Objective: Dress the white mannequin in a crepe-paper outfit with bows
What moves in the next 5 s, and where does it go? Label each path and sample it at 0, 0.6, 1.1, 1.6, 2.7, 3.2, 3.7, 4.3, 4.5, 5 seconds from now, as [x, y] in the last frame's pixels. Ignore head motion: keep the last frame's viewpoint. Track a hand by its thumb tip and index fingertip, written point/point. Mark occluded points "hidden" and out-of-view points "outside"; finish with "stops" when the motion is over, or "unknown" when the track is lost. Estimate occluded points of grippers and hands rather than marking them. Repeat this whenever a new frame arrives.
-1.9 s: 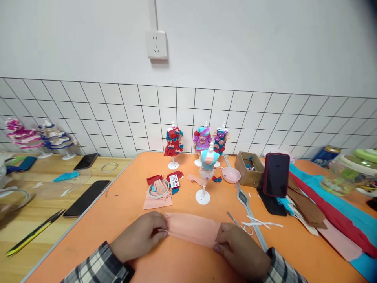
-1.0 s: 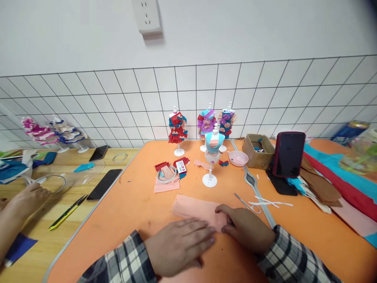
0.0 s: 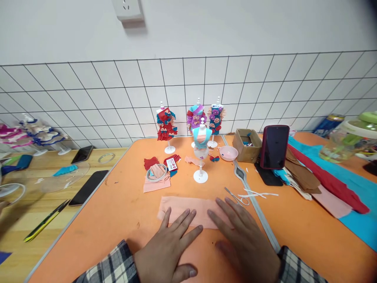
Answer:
pink crepe-paper strip: [193, 211] [194, 211] [192, 210] [192, 213] [197, 186] [200, 165] [203, 163] stops
left hand: [195, 280]/[203, 229] [194, 281]/[202, 230] [197, 281]/[202, 227] [172, 261]/[178, 221] [177, 174]/[180, 172] [185, 147]/[188, 148] [191, 145]/[194, 146] stops
right hand: [223, 235]/[211, 212] [239, 233]/[229, 217] [215, 270]/[200, 227] [219, 256]/[204, 226] [196, 172]/[191, 175] [208, 155]/[204, 153] [210, 149]/[206, 146] [209, 149]/[204, 149] stops

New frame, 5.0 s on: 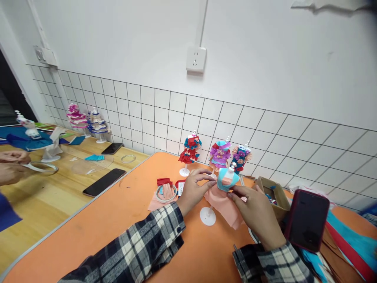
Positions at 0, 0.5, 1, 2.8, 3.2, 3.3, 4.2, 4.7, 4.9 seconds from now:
pink crepe-paper strip: [222, 204] [223, 207] [219, 204] hidden [214, 224] [216, 222] [220, 236] [224, 243] [222, 242]
white mannequin with turquoise bodice: [224, 188] [223, 188] [215, 182] [241, 222] [223, 201] [224, 196] [224, 193] [215, 203] [217, 206]
left hand: [215, 181]/[214, 181] [221, 192]/[220, 183] [209, 183]/[214, 176] unknown
right hand: [231, 192]/[225, 191] [229, 192]/[225, 194] [231, 196]/[225, 198] [233, 251]/[221, 240] [229, 223]/[215, 207] [226, 212]/[217, 201] [232, 217]/[231, 218] [237, 230]/[237, 232] [234, 223]/[234, 225]

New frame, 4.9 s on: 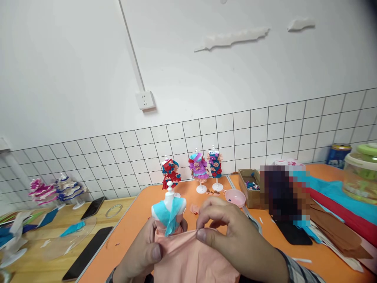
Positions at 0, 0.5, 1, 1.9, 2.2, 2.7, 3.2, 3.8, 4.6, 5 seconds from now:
pink crepe-paper strip: [188, 258] [189, 251] [193, 248] [190, 236] [192, 238] [191, 248] [188, 255] [190, 265] [192, 234] [187, 244]
white mannequin with turquoise bodice: [169, 228] [179, 227] [185, 216] [182, 205] [185, 208] [184, 219] [184, 223] [190, 228] [205, 213] [195, 220]
left hand: [161, 252]/[183, 226] [168, 241]/[191, 214] [180, 212]/[189, 200] [179, 214]/[183, 196] [175, 217]/[188, 199] [179, 225]/[190, 208] [179, 224]/[197, 227] [182, 227]/[195, 238] [189, 238]/[202, 241] [190, 240]/[193, 217]
right hand: [199, 234]/[198, 236] [194, 237]/[190, 233] [192, 227]/[193, 227] [196, 227]/[194, 228] [198, 216]/[192, 221] [196, 219]/[194, 222] [195, 228]/[198, 220] [192, 243]/[191, 214] [196, 218]/[201, 215] [187, 224]/[192, 218]

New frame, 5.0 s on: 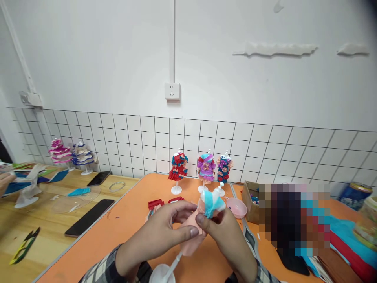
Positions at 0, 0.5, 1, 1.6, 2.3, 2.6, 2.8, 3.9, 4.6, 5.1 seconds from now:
pink crepe-paper strip: [193, 233] [192, 226] [187, 264] [198, 256] [200, 253] [199, 250] [198, 247] stops
white mannequin with turquoise bodice: [204, 214] [202, 211] [196, 257] [205, 259] [205, 256] [209, 255] stops
short white tape strip: hidden hidden hidden [272, 277] [272, 277] [270, 275] [269, 274] [264, 272] hidden hidden
left hand: [198, 230]/[201, 211] [194, 227]/[199, 212] [192, 262]/[197, 238] [195, 274]/[200, 252] [195, 265]/[205, 258] [192, 262]/[201, 254] [191, 262]/[201, 262] outside/[210, 277] outside [185, 277]/outside
right hand: [197, 215]/[198, 212] [199, 217]/[198, 217] [206, 280]/[197, 238] [204, 267]/[204, 255] [209, 262]/[204, 247] [254, 242]/[248, 234] [271, 255]/[268, 257] [249, 270]/[251, 276] outside outside

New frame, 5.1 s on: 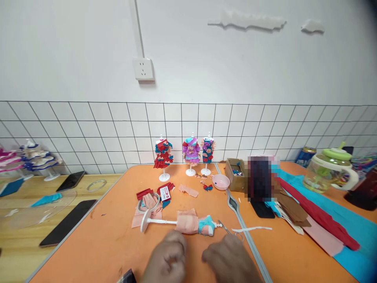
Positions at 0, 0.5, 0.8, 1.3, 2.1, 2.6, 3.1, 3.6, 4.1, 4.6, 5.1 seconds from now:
short white tape strip: hidden [180, 245] [180, 243] [180, 244] [178, 241] [179, 239] [197, 246] [196, 243] [208, 232] [198, 246] [197, 253]
left hand: [179, 249]/[172, 268] [180, 253]/[185, 256] [178, 256]/[187, 250] [177, 247]/[188, 242] [173, 238]/[184, 239] [174, 239]/[184, 239] [201, 239]/[208, 236] [197, 244]/[205, 239] [198, 250]/[194, 265] [197, 248]/[202, 251] [193, 256]/[198, 266]
right hand: [213, 255]/[207, 260] [245, 218]/[239, 210] [244, 216]/[241, 212] [244, 215]/[240, 211] [243, 218]/[242, 213] [244, 217]/[246, 217] [202, 244]/[196, 238] [203, 245]/[198, 245] [208, 231]/[211, 234] [204, 247]/[199, 247] [202, 255]/[198, 257]

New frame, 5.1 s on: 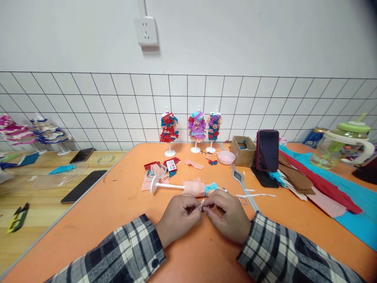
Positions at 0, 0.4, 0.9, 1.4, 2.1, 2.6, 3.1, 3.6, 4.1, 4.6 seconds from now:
short white tape strip: [203, 203] [204, 202] [202, 198] [201, 200] [205, 202] [208, 195] [249, 148] hidden hidden hidden
left hand: [198, 209]/[202, 217] [198, 209]/[200, 219] [198, 205]/[204, 212] [197, 205]/[202, 213] [198, 208]/[205, 213] [198, 201]/[201, 208] [200, 202]/[201, 210] [206, 208]/[208, 217] [207, 211]/[210, 219] [203, 204]/[208, 210]
right hand: [207, 207]/[203, 209] [208, 206]/[205, 208] [206, 202]/[202, 203] [205, 203]/[201, 203] [206, 199]/[207, 203] [210, 192]/[212, 195] [250, 147]/[251, 148] [243, 144]/[238, 143] [246, 142]/[241, 141] [212, 192]/[204, 194]

